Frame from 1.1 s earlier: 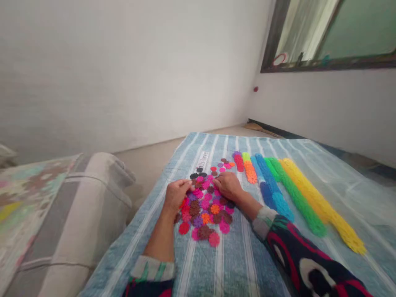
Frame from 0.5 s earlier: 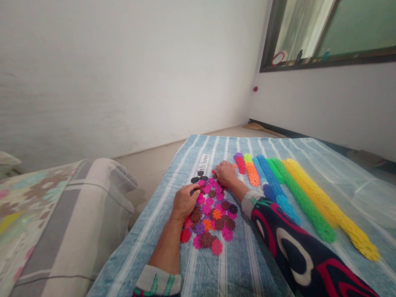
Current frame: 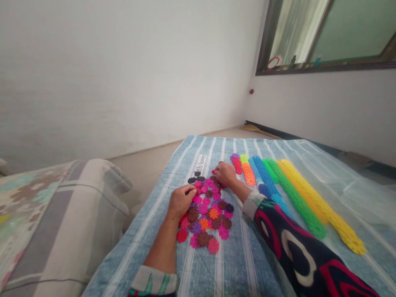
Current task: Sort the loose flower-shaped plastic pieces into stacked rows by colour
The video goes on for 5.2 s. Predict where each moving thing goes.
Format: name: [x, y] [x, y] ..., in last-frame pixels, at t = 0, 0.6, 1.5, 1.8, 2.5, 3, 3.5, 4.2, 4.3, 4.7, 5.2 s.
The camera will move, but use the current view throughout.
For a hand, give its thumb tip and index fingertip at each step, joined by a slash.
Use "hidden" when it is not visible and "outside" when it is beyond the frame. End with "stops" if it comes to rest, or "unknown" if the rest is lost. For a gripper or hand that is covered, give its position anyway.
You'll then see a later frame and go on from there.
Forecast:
red plastic flower piece: [215, 172] [238, 170] [239, 172] [239, 172] [239, 172] [239, 172] [239, 172] [239, 172] [239, 172] [239, 172] hidden
red plastic flower piece: hidden hidden hidden hidden hidden hidden hidden [186, 215] [187, 215] [201, 193] [239, 170]
orange plastic flower piece: [213, 213] [213, 213] [213, 212] [209, 224] [208, 225] [217, 211] stops
left hand: [196, 190]/[198, 191] [196, 189]/[198, 191] [198, 189]/[200, 190] [201, 189]/[202, 190] [191, 186]/[192, 187] [186, 189]/[186, 190] [184, 191]/[185, 193] stops
right hand: [214, 172]/[216, 167] [237, 170]/[239, 167] [216, 213]/[216, 214] [217, 212]/[213, 210] [203, 234]/[204, 220] [216, 214]/[216, 212] [186, 246]/[185, 231] [181, 220]/[185, 217] [185, 217]/[187, 217] [201, 195]/[201, 197] [239, 167]/[240, 172]

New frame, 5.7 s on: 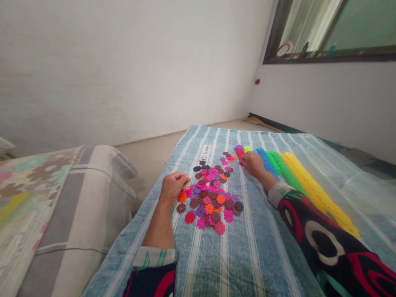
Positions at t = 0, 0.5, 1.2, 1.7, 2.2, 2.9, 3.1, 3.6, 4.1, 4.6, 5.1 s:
red plastic flower piece: [190, 218] [188, 218] [190, 214] [240, 161] [241, 160] [244, 161] stops
orange plastic flower piece: [221, 199] [221, 199] [221, 199] [221, 199] [221, 199] [221, 199] [221, 199] [221, 199] [215, 199] [208, 200] hidden
pile of mixed-colour flower pieces: [208, 200] [208, 200] [208, 200] [208, 200] [208, 200] [218, 193] [221, 194] [222, 195] [221, 189] [217, 191] [220, 192]
left hand: [189, 177]/[189, 179] [189, 177]/[189, 178] [190, 175]/[189, 177] [189, 174]/[188, 176] [191, 174]/[190, 176] [204, 172]/[203, 172] [212, 174]/[211, 176] [222, 179]/[220, 180] [238, 197]/[237, 199] [234, 220]/[240, 213] [226, 206]/[226, 206]
right hand: [241, 160]/[241, 164] [185, 226]/[187, 215] [186, 220]/[189, 219] [239, 158]/[241, 161] [240, 164]/[240, 165] [254, 215]/[255, 220] stops

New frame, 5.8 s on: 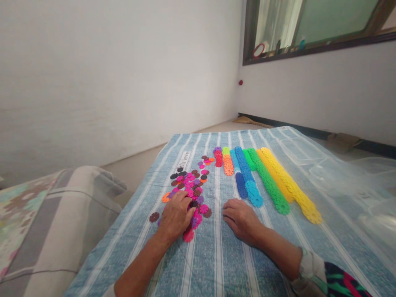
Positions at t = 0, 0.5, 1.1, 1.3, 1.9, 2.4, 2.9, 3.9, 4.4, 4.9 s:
left hand: [193, 207]/[193, 204] [194, 208]/[193, 209] [201, 215]/[202, 204] [197, 221]/[203, 211] [209, 239]/[212, 220] [197, 223]/[206, 215] [172, 203]/[177, 198] [182, 210]/[182, 215] [178, 216]/[176, 226] [180, 226]/[178, 226]

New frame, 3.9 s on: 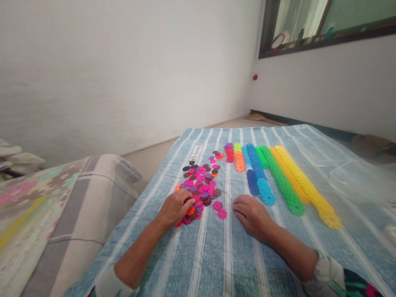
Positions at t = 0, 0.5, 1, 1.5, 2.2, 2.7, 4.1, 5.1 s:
orange plastic flower piece: [191, 210] [190, 210] [192, 211] [192, 210] [238, 166] [239, 166] stops
left hand: [194, 199]/[193, 204] [190, 204]/[188, 213] [191, 214]/[189, 213] [192, 211]/[186, 213] [236, 168]/[238, 170] [236, 166]/[238, 167] [181, 214]/[181, 214] [179, 218]/[173, 217]

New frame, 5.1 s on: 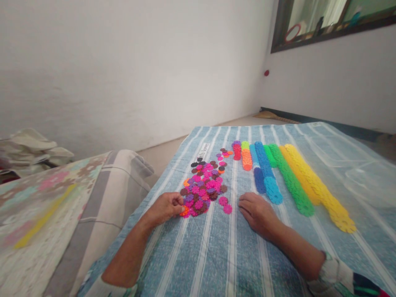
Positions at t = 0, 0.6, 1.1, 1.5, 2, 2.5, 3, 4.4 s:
orange plastic flower piece: [184, 211] [185, 210] [206, 186] [241, 167] [245, 165] [245, 168] stops
orange plastic flower piece: [186, 182] [186, 182] [186, 182] [186, 182] [186, 182] [186, 182] [186, 181] [206, 163]
left hand: [186, 209]/[181, 208] [187, 213]/[179, 214] [208, 187]/[202, 189] [240, 170]/[240, 170] [244, 165]/[245, 165] [238, 170]/[239, 171] [182, 179]/[185, 180] [202, 165]/[201, 167]
right hand: [240, 207]/[238, 212] [240, 207]/[239, 212] [239, 205]/[239, 211] [239, 205]/[238, 210] [238, 206]/[238, 209] [239, 205]/[239, 211] [239, 206]/[239, 212] [246, 171]/[245, 170]

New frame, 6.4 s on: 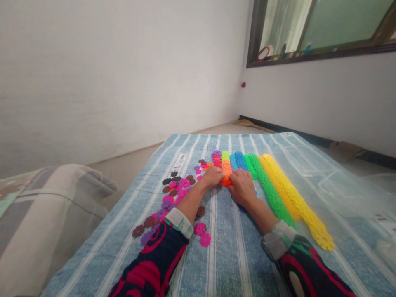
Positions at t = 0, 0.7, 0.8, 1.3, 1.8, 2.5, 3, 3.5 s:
left hand: [223, 176]/[224, 183] [221, 180]/[226, 182] [222, 181]/[226, 181] [223, 181]/[226, 177] [222, 177]/[226, 176] [221, 173]/[223, 173] [222, 173]/[223, 173] [227, 176]/[229, 176]
right hand: [229, 184]/[230, 183] [229, 184]/[233, 182] [229, 184]/[234, 183] [230, 185]/[233, 184] [230, 185]/[234, 184] [230, 184]/[233, 183] [231, 182]/[233, 180] [238, 176]/[236, 177]

